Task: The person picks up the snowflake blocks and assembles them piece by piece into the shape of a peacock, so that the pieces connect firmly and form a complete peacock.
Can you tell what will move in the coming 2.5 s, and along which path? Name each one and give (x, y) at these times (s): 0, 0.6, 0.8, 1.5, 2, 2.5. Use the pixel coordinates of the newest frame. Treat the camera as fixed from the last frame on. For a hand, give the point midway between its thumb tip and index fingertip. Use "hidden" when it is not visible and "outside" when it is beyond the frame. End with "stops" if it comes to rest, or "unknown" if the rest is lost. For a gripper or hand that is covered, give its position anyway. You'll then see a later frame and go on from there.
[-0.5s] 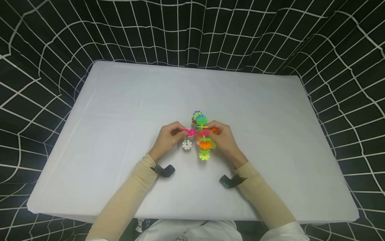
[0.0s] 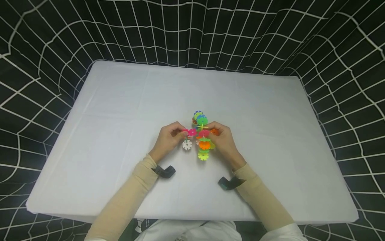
multicolored snowflake block peacock assembly: (203, 135) (204, 137) (205, 137) (207, 114) stops
left hand: (191, 134) (194, 136) (194, 134) (182, 121) (182, 122) unknown
right hand: (208, 131) (208, 133) (208, 132) (213, 119) (208, 120) unknown

